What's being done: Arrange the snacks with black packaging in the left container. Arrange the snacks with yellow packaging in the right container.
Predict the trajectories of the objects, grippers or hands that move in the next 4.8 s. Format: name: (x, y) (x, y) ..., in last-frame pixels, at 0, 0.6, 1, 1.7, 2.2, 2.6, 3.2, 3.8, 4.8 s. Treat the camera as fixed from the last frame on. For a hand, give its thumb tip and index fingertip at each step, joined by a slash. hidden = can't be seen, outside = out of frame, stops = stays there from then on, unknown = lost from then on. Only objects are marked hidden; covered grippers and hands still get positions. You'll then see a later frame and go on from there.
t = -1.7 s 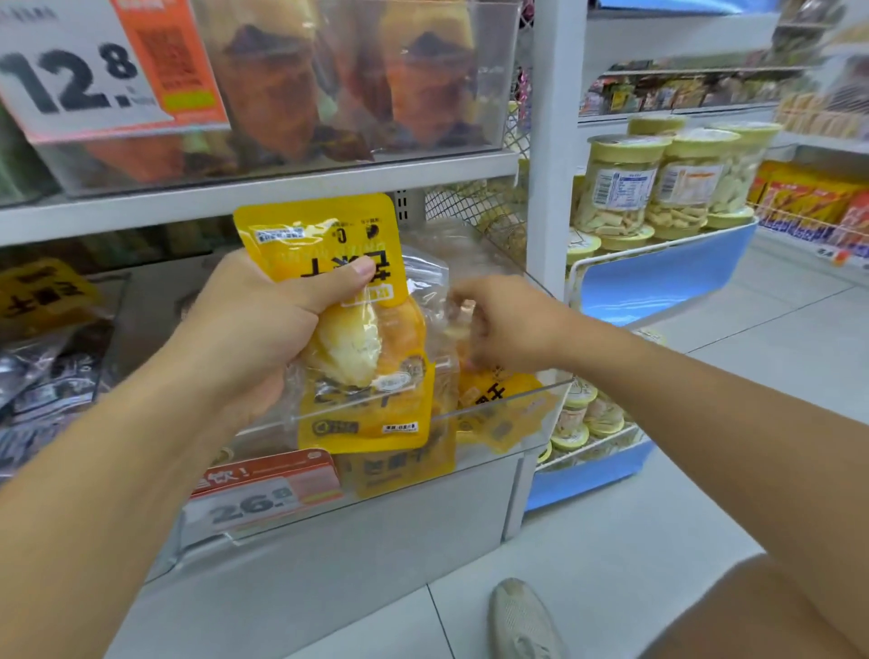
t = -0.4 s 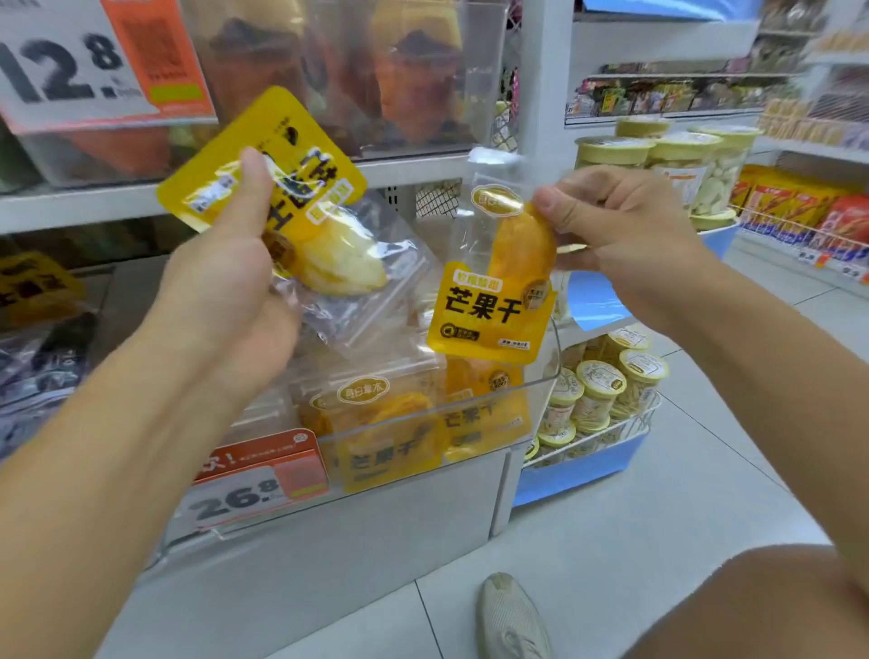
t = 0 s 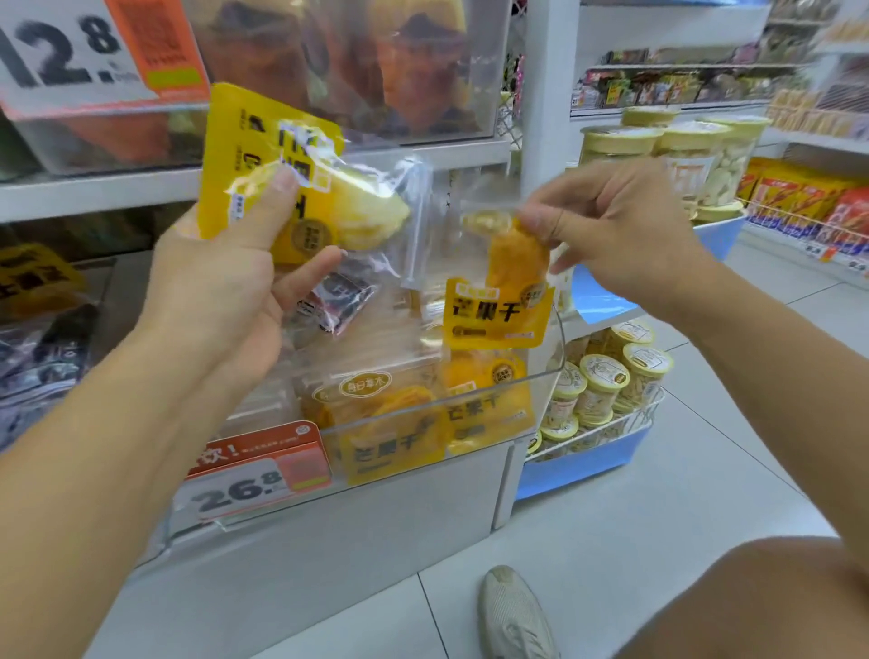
yellow packet with pale dried mango: (315, 197) (451, 186) (487, 354) (483, 343) (482, 345) (484, 351) (482, 355) hidden hidden
yellow packet with orange dried mango: (502, 272) (483, 356) hidden hidden hidden hidden hidden hidden hidden
left hand: (293, 170)/(294, 173) (436, 202)/(436, 191) (437, 261)/(447, 255) (440, 313)/(449, 303) (429, 295)/(434, 287) (472, 281)/(476, 281) (469, 273)/(467, 280) outside outside
right hand: (519, 214)/(518, 219) (525, 200)/(521, 185) (498, 340)/(493, 319) (482, 368)/(462, 294) (501, 364)/(459, 261) (499, 365)/(469, 257) (484, 377)/(467, 291) outside outside

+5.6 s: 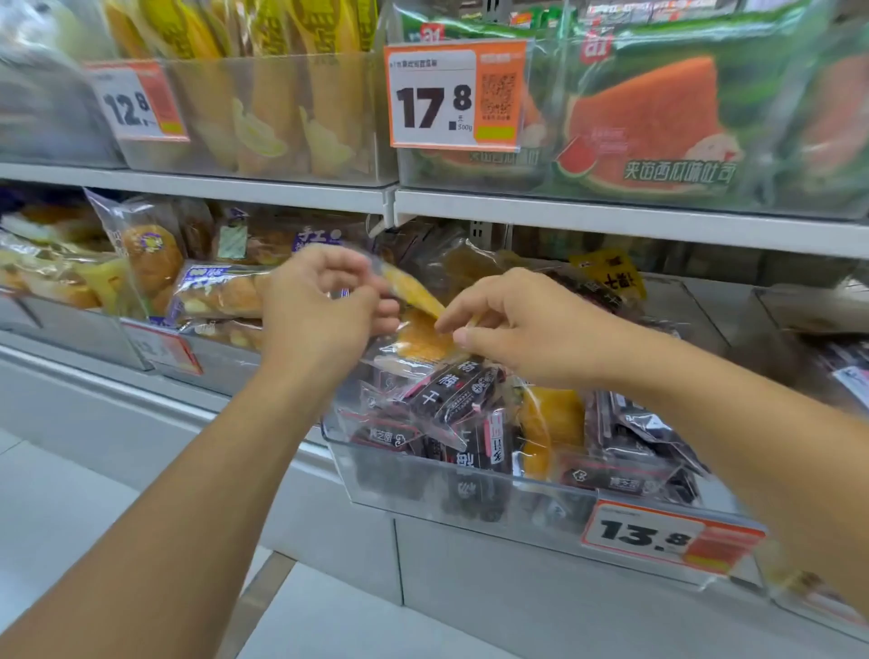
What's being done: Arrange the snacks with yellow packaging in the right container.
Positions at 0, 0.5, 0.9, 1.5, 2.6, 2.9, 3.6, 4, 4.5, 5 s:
yellow and clear dried mango packet: (405, 288) (400, 314) (391, 322) (399, 331) (370, 272) (363, 280) (374, 268) (365, 267) (343, 268) (325, 274)
yellow packets with round dried mango slices: hidden hidden hidden hidden hidden hidden hidden (424, 295) (420, 294) (406, 268)
left hand: (369, 294)/(369, 271) (399, 353)/(384, 288) (378, 370)/(382, 291) (379, 311)/(379, 301) (335, 284)/(335, 274) (326, 297)/(318, 295) (356, 299)/(321, 309) (352, 297)/(318, 300) (345, 299)/(321, 296) (341, 299)/(321, 272)
right hand: (449, 337)/(438, 344) (395, 390)/(402, 325) (393, 373)/(412, 335) (403, 359)/(427, 331) (441, 358)/(484, 332) (437, 358)/(460, 317) (409, 348)/(452, 326) (429, 349)/(454, 330) (457, 307)/(458, 302) (436, 312)/(414, 295)

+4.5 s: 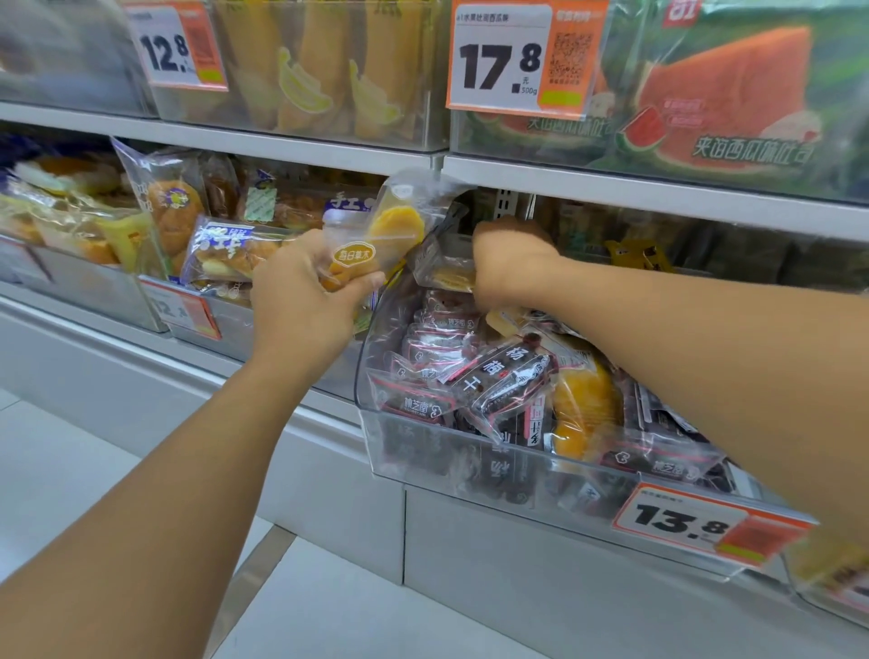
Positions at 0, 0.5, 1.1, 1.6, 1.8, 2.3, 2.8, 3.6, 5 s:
yellow and clear dried mango packet: (384, 234) (365, 240) (409, 219) outside outside outside outside outside outside
yellow packets with round dried mango slices: (455, 269) (454, 237) (477, 162) outside outside hidden outside outside outside
left hand: (383, 266)/(359, 261) (379, 266)/(361, 236) (470, 219)/(468, 191) outside outside outside outside outside outside
right hand: (490, 286)/(493, 280) (479, 285)/(457, 266) (489, 218)/(508, 184) outside outside outside outside outside outside

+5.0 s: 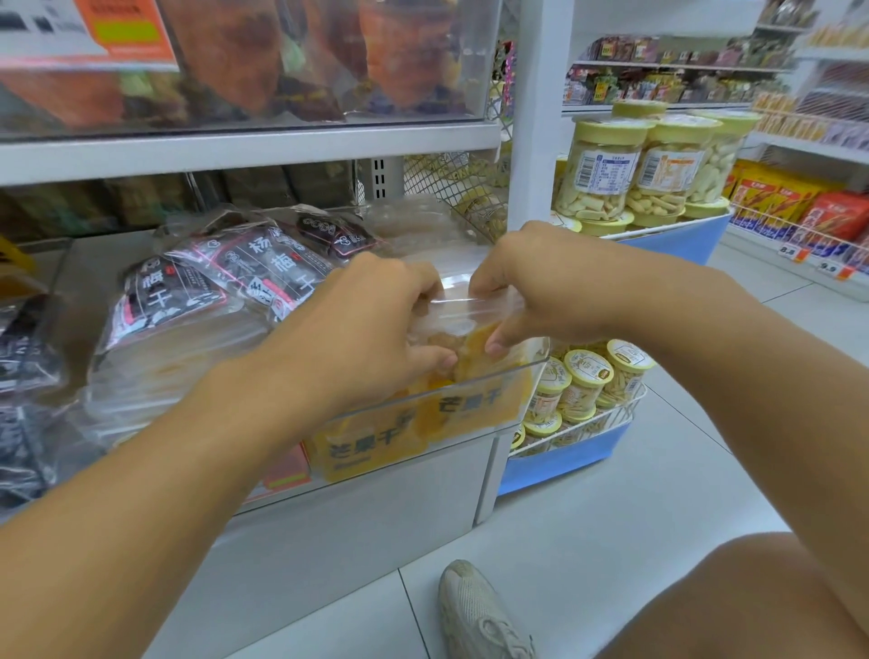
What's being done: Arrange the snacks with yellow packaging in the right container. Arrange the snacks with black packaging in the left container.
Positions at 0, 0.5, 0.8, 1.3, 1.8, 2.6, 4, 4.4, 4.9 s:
yellow and clear dried mango packet: (468, 356) (467, 360) (467, 375) (469, 372) (468, 371) (470, 372) (411, 396) hidden hidden
yellow packets with round dried mango slices: (472, 347) (472, 351) (470, 364) (473, 359) (472, 358) (474, 358) (415, 385) hidden hidden
left hand: (464, 357)/(438, 308) (438, 330)/(435, 310) (424, 343)/(427, 328) (467, 350)/(449, 297) (468, 346)/(453, 279) (436, 343)/(449, 332) (262, 329)/(254, 318) outside outside
right hand: (480, 352)/(496, 318) (487, 332)/(473, 311) (477, 365)/(477, 338) (537, 336)/(521, 331) (504, 288)/(462, 285) (496, 357)/(520, 330) (183, 282)/(222, 264) outside outside

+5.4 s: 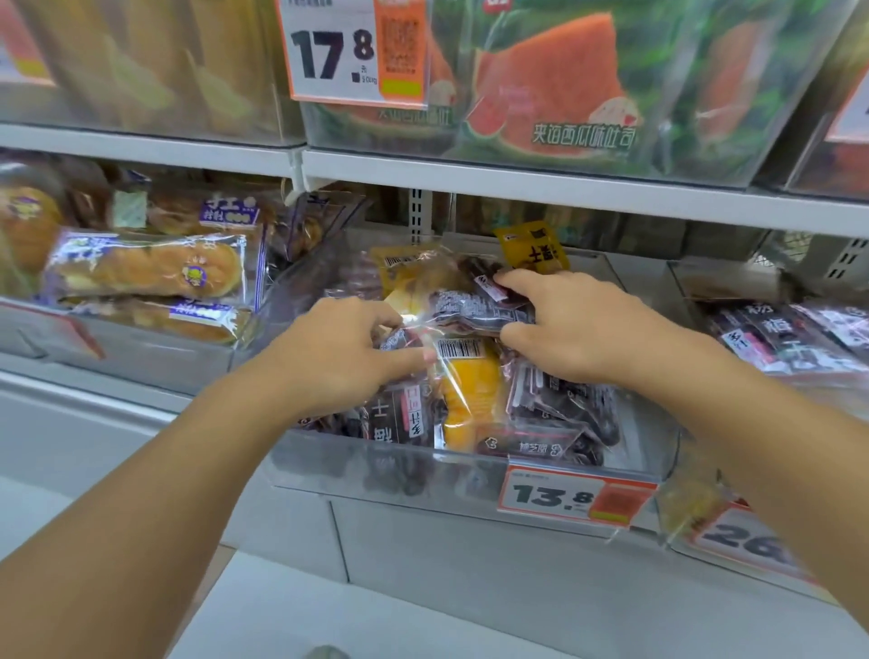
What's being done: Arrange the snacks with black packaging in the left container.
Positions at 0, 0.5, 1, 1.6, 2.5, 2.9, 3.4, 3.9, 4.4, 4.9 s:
black dried plum packet: (394, 340) (330, 280) (288, 278) (306, 277) (321, 284) (321, 284) hidden hidden hidden hidden
black snack packet with barcode: (475, 307) (465, 283) (385, 366) (386, 377) (394, 404) stops
yellow dried mango packet: (532, 250) (532, 250) (532, 250) (532, 250) (538, 242) (440, 240) (382, 288) (379, 276) (375, 272) (360, 279)
yellow mango packet with barcode: (468, 390) (468, 390) (468, 390) (468, 390) (468, 390) (468, 390) (468, 390) (479, 389) (481, 388) (559, 256)
yellow dried mango packet: (407, 276) (407, 276) (407, 276) (407, 276) (407, 276) (407, 276) (407, 276) (449, 299) (464, 302) (649, 180)
left hand: (438, 349)/(407, 314) (359, 266)/(321, 236) (357, 332)/(278, 263) (441, 381)/(394, 270) (502, 341)/(467, 277) (462, 285)/(381, 203) (407, 319)/(398, 266) (401, 294)/(360, 260) (390, 292)/(362, 266) (426, 297)/(407, 254)
right hand: (499, 321)/(495, 265) (488, 297)/(474, 261) (308, 310)/(338, 274) (465, 383)/(470, 285) (499, 279)/(548, 289) (465, 276)/(447, 263) (468, 365)/(490, 310) (460, 368)/(480, 303) (492, 325)/(517, 318) (653, 207)/(702, 213)

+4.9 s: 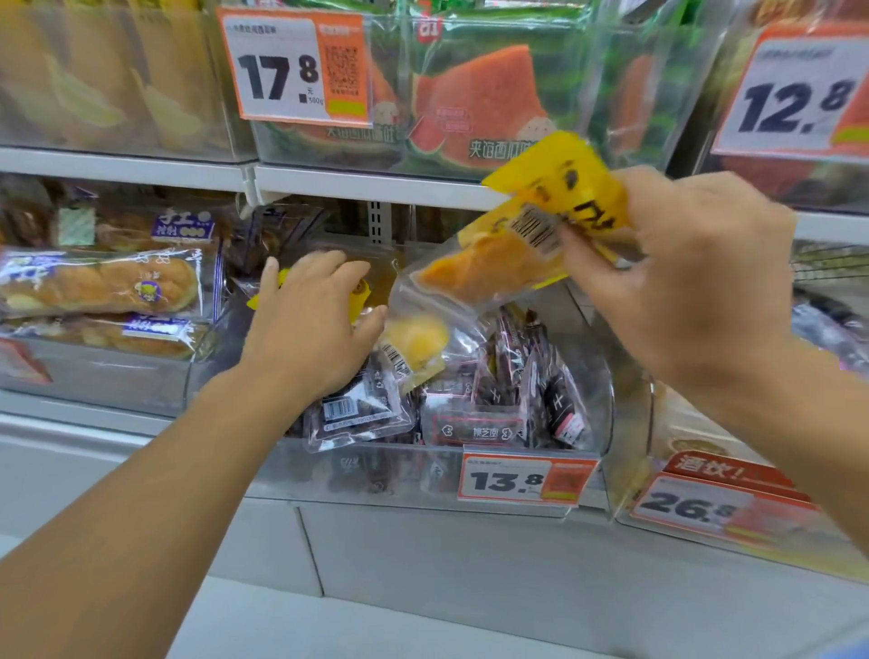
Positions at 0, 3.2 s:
yellow dried mango packet: (319, 288) outside
left hand: (382, 302)/(362, 263) outside
right hand: (570, 213)/(611, 217) outside

